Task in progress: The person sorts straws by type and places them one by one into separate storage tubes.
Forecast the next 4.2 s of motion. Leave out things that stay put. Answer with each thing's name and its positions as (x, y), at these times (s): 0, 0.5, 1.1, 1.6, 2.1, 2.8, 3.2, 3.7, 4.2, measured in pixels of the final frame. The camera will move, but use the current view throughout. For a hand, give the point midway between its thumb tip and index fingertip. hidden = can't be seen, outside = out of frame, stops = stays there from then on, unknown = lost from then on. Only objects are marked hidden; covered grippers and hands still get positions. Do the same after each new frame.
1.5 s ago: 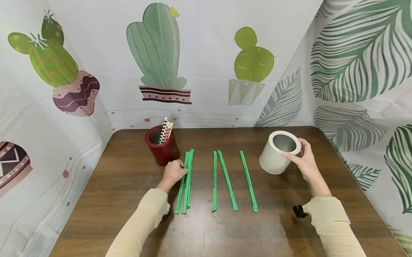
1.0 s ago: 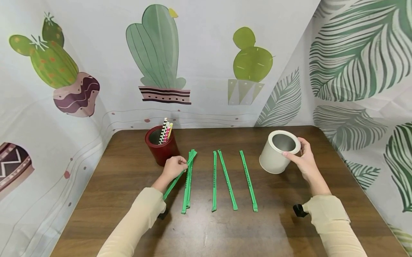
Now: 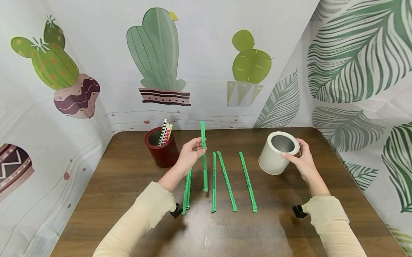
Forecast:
green paper-wrapped straw: (205, 157) (217, 142) (237, 127) (256, 126) (266, 134) (272, 141) stops
left hand: (207, 145) (215, 131) (229, 118) (249, 118) (262, 127) (268, 136) (257, 143) (227, 149) (203, 156)

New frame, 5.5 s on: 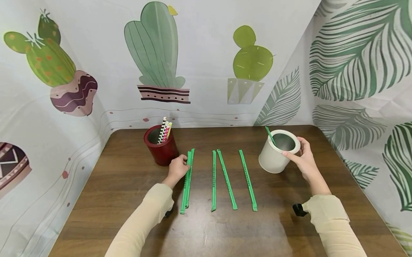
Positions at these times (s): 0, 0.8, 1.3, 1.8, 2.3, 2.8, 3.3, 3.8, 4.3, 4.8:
green paper-wrapped straw: (186, 183) (185, 181) (190, 172) (206, 157) (220, 143) (237, 129) (247, 116) (252, 118) (264, 125) (269, 135)
left hand: (189, 163) (190, 161) (195, 151) (202, 141) (215, 126) (228, 113) (235, 102) (243, 107) (257, 114) (264, 127)

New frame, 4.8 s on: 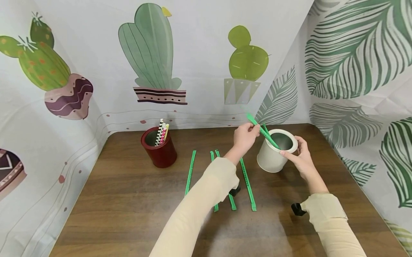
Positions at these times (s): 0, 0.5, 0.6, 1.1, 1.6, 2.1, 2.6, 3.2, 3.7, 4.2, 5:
left hand: (261, 126) (266, 132) (266, 134) (244, 136) (221, 140) (203, 152) (195, 158) (195, 162) (194, 162) (193, 163) (196, 162)

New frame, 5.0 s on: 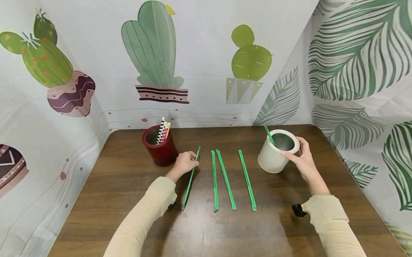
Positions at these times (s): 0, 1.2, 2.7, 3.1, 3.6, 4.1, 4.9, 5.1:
green paper-wrapped straw: (191, 178) (214, 166) (251, 119) (257, 121) (264, 128) (268, 133) stops
left hand: (197, 161) (217, 147) (242, 108) (250, 113) (259, 121) (267, 128) (254, 137) (246, 136)

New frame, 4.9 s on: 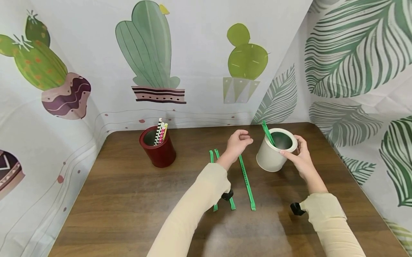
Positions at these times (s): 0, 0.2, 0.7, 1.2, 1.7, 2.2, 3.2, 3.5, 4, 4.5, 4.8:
green paper-wrapped straw: (212, 157) (212, 157) (212, 157) (212, 157) (212, 157) (214, 180) (209, 179) (211, 174) (217, 165) (227, 149) (238, 140)
left hand: (252, 136) (243, 136) (226, 144) (216, 154) (214, 159) (214, 161) (211, 161) (210, 155) (214, 145) (220, 129) (226, 123)

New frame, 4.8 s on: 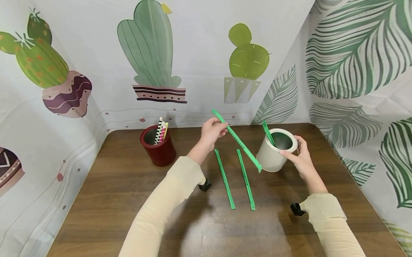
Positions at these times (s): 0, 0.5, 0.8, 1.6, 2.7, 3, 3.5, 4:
green paper-wrapped straw: (238, 140) (246, 125) (251, 124) (263, 130) (269, 136) stops
left hand: (227, 123) (233, 113) (241, 113) (257, 121) (267, 135) (259, 137) (241, 144) (230, 150)

